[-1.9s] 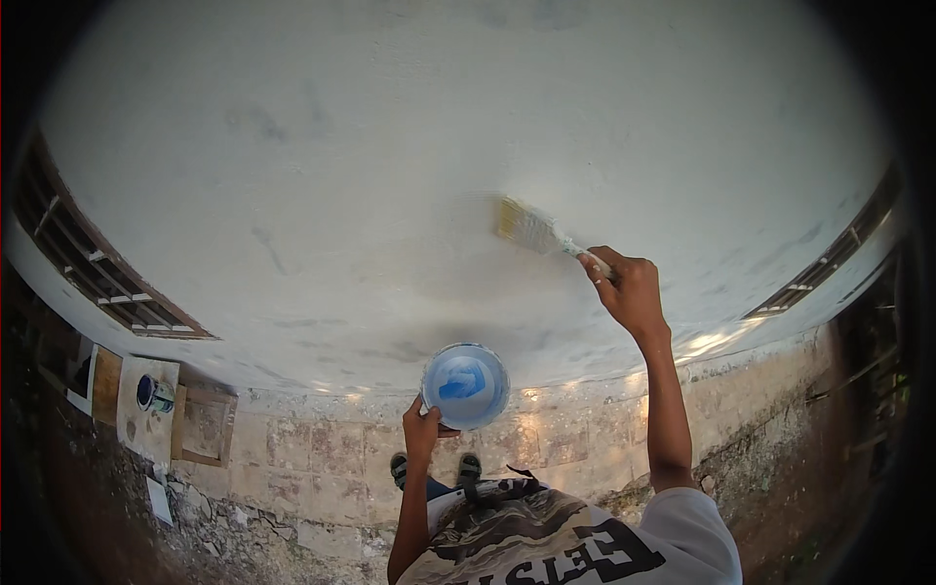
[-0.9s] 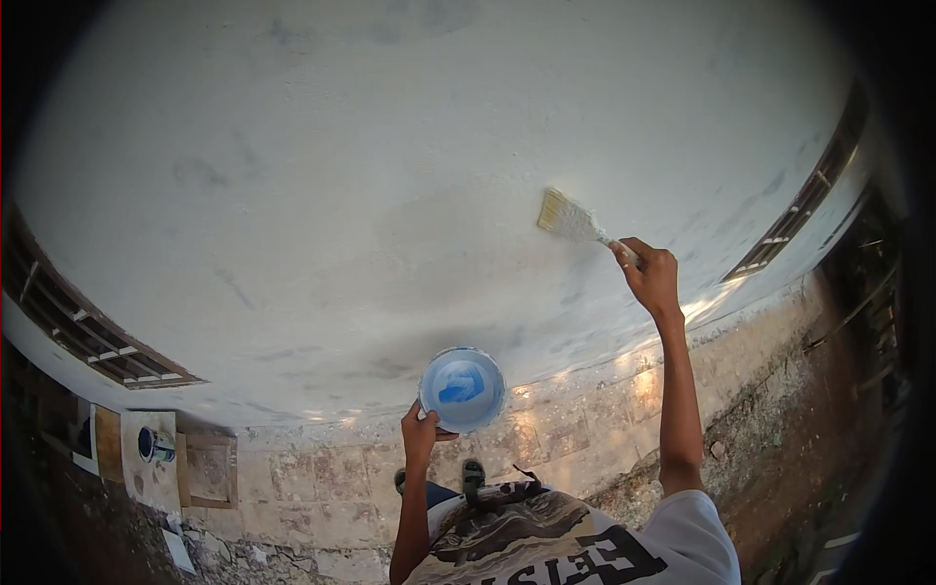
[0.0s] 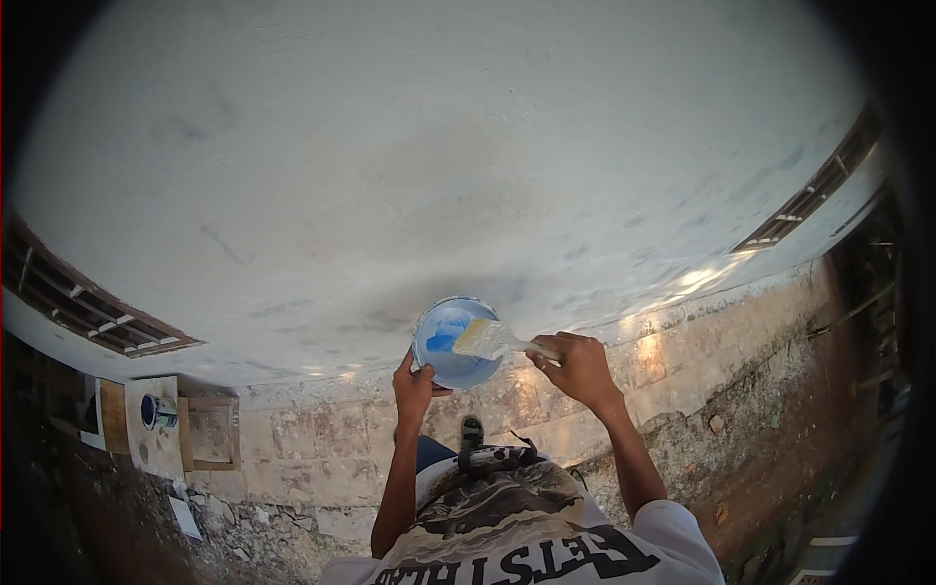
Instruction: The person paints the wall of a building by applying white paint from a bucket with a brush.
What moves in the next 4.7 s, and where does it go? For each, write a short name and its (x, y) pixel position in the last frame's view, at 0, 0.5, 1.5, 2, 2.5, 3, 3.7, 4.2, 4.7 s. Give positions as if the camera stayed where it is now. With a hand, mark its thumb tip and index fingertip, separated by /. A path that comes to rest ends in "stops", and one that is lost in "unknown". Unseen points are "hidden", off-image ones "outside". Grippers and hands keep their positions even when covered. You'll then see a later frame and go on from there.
blue paint bucket: (458, 342) (473, 345) (402, 356) (359, 372) (338, 373) (336, 366) (345, 366) (379, 373) (443, 354)
wide paintbrush: (497, 341) (453, 359) (422, 229) (324, 218) (328, 229) (327, 266) (303, 239) (382, 380) (473, 349)
left hand: (430, 367)/(419, 342) (442, 376)/(427, 346) (369, 378)/(372, 359) (322, 385)/(327, 363) (309, 383)/(318, 364) (305, 379)/(316, 361) (320, 377)/(330, 360) (342, 377)/(350, 348) (403, 365)/(406, 325)
right hand: (535, 351)/(539, 340) (462, 375)/(462, 362) (430, 288)/(439, 268) (307, 282)/(332, 245) (304, 275)/(334, 247) (316, 327)/(331, 290) (290, 319)/(304, 278) (382, 409)/(395, 395) (465, 377)/(479, 361)

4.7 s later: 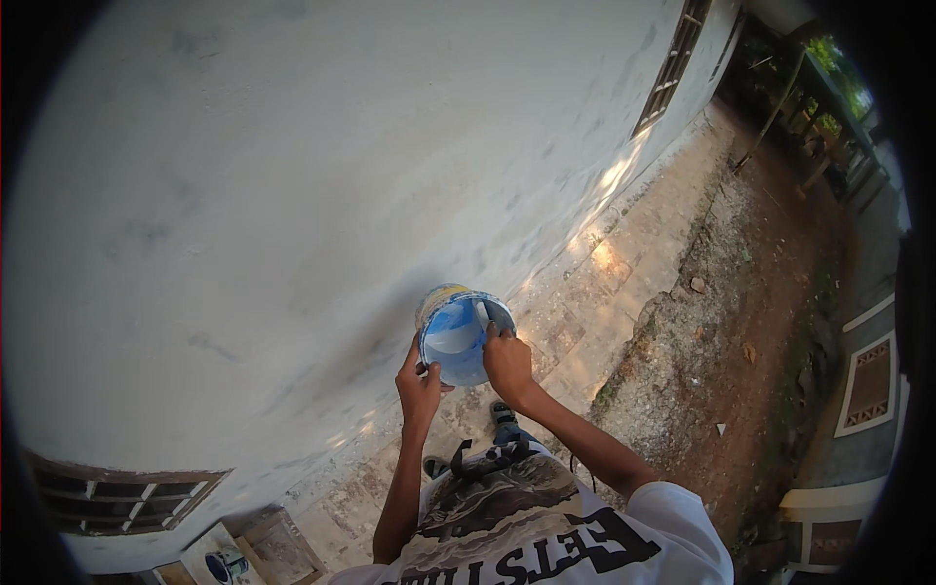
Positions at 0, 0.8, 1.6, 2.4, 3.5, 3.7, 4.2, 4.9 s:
blue paint bucket: (462, 336) (522, 286) (514, 280) (487, 295) (433, 325) (417, 333) (416, 345) (397, 363)
wide paintbrush: (481, 319) (534, 266) (504, 291) (486, 290) (431, 334) (426, 316) (301, 69) (267, 93)
left hand: (435, 366)/(416, 332) (490, 308)/(478, 278) (490, 316)/(470, 284) (470, 330)/(444, 307) (417, 366)/(395, 343) (401, 373)/(387, 351) (394, 386)/(380, 363) (377, 403)/(367, 378)
right hand: (489, 345)/(492, 326) (543, 295)/(535, 271) (515, 299)/(514, 292) (516, 310)/(507, 303) (467, 350)/(459, 351) (473, 336)/(462, 334) (338, 162)/(343, 112) (300, 182)/(294, 131)

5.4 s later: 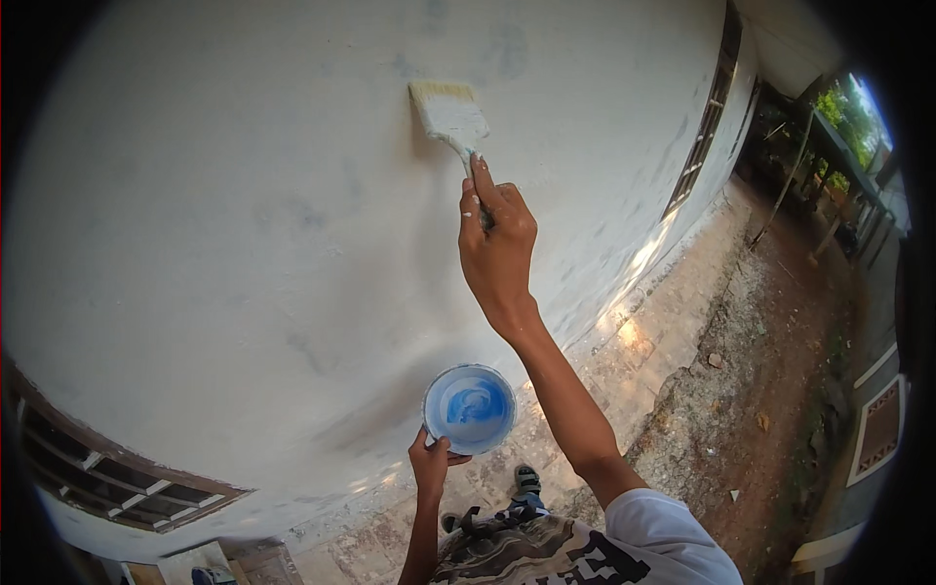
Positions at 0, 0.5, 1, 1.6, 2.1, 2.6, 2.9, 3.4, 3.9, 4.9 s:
blue paint bucket: (469, 409) (465, 421) (462, 425) (458, 424) (474, 406) (505, 375) (509, 370) (513, 366) (510, 374) (546, 370)
wide paintbrush: (456, 127) (522, 187) (467, 231) (503, 177) (480, 188) (520, 160) (589, 151) (527, 172) (562, 173) (542, 363)
left hand: (445, 441)/(438, 420) (440, 451)/(435, 431) (437, 455)/(431, 434) (435, 455)/(430, 437) (457, 438)/(446, 419) (491, 407)/(480, 392) (499, 401)/(483, 387) (503, 398)/(489, 384) (502, 404)/(482, 390) (534, 394)/(510, 374)
right hand: (467, 212)/(474, 170) (526, 237)/(527, 222) (486, 269)/(485, 254) (546, 177)/(542, 179) (532, 188)/(527, 183) (568, 162)/(560, 163) (623, 158)/(618, 159) (573, 178)/(566, 176) (601, 181)/(594, 183) (557, 379)/(561, 381)

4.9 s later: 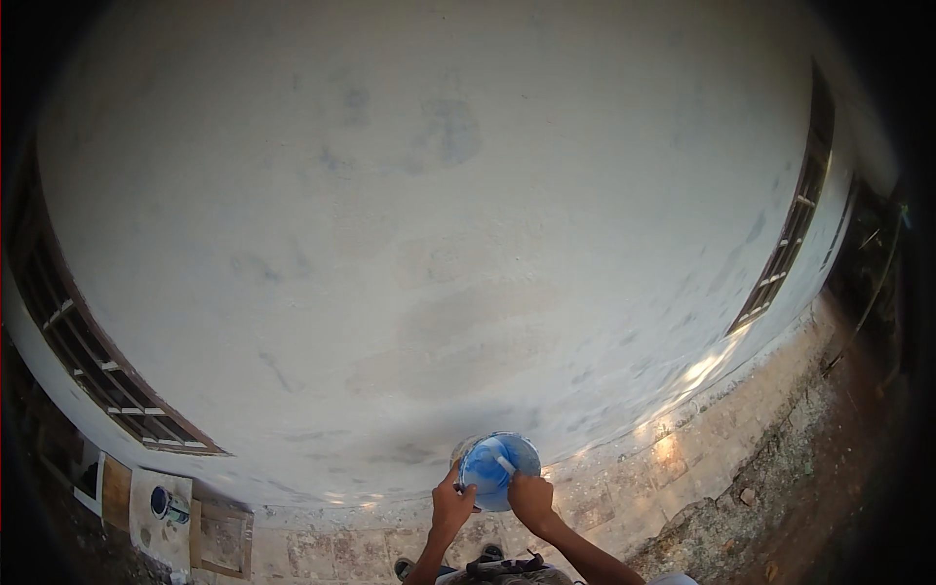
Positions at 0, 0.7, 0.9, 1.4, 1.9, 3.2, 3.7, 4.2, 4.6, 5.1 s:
blue paint bucket: (497, 469) (507, 465) (511, 457) (507, 440) (509, 448) (501, 455) (534, 447) (536, 441) (544, 439) (546, 436)
wide paintbrush: (503, 461) (492, 470) (496, 460) (515, 430) (579, 249) (531, 84) (580, 119) (570, 355) (569, 421) (572, 424)
left hand: (473, 487)/(460, 459) (480, 488)/(470, 458) (482, 479)/(473, 448) (476, 465)/(477, 448) (478, 473)/(479, 456) (473, 480)/(469, 461) (506, 460)/(507, 450) (507, 449)/(509, 442) (518, 442)/(519, 438) (519, 443)/(519, 434)
right hand: (510, 482)/(515, 485) (500, 469)/(500, 472) (509, 464)/(507, 467) (550, 455)/(537, 458) (617, 299)/(600, 288) (551, 145)/(556, 117) (633, 163)/(610, 172) (605, 397)/(605, 378) (587, 459)/(591, 439) (595, 459)/(597, 442)

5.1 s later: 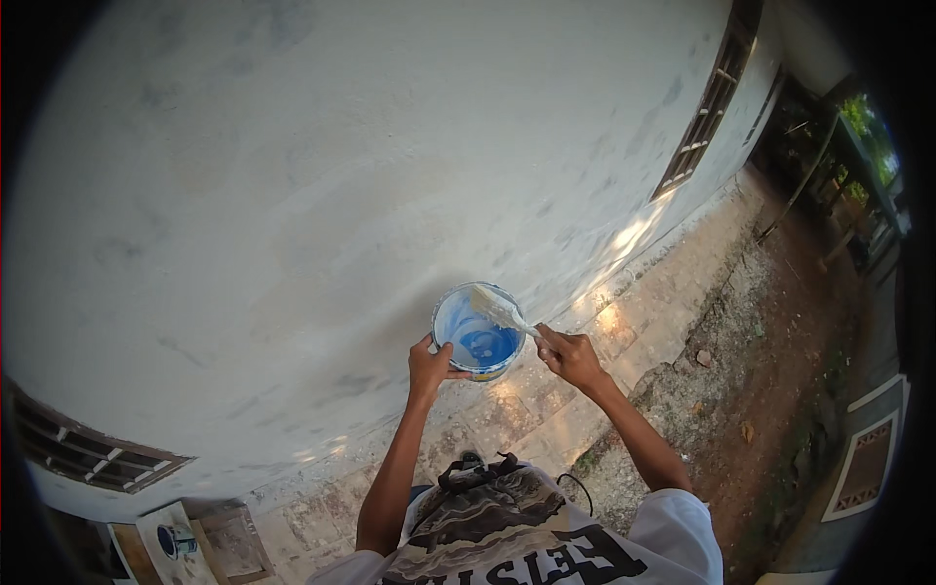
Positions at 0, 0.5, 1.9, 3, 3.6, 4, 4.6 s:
blue paint bucket: (478, 331) (475, 331) (461, 336) (464, 344) (461, 337) (468, 334) (448, 341)
wide paintbrush: (503, 312) (498, 318) (498, 302) (453, 336) (459, 332) (453, 338) (460, 317)
left hand: (450, 345)/(449, 335) (446, 348)/(441, 333) (431, 357)/(423, 338) (435, 373)/(417, 341) (434, 368)/(415, 337) (437, 366)/(419, 335) (422, 364)/(406, 337)
right hand: (539, 346)/(537, 326) (531, 355)/(534, 336) (532, 333)/(521, 341) (471, 341)/(476, 341) (477, 343)/(481, 347) (456, 345)/(463, 347) (499, 337)/(488, 347)

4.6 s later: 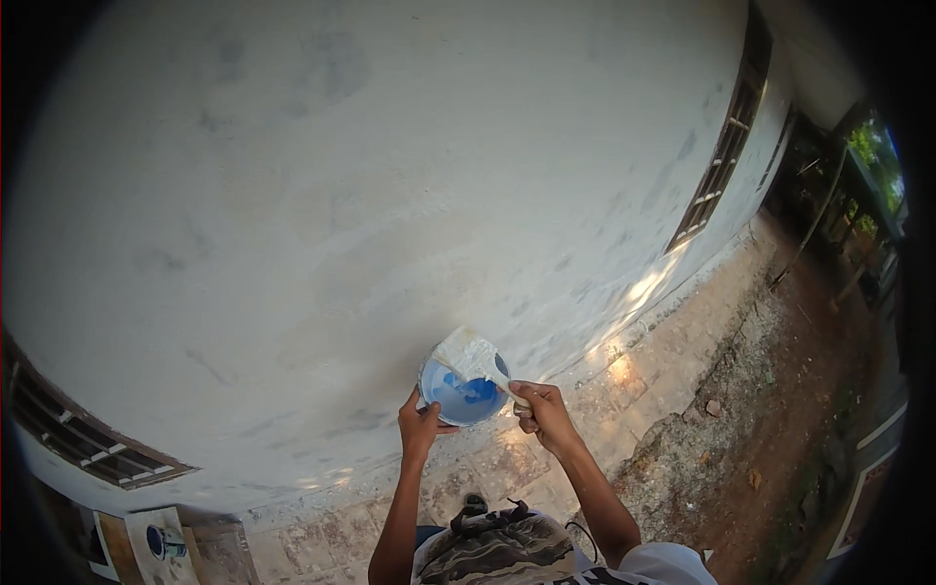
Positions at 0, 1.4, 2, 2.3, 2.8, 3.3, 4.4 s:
blue paint bucket: (464, 385) (469, 396) (465, 398) (467, 400) (463, 400) (475, 406) (470, 383)
wide paintbrush: (478, 363) outside outside (509, 12) (478, 409) (461, 413) (493, 294)
left hand: (438, 404)/(424, 378) (443, 420)/(435, 398) (441, 422)/(433, 401) (442, 424)/(432, 401) (441, 422)/(425, 395) (457, 431)/(439, 401) (439, 411)/(438, 392)
right hand: (513, 382)/(502, 392) outside outside (544, 69)/(549, 56) (502, 415)/(503, 417) (473, 417)/(480, 422) (538, 325)/(524, 326)

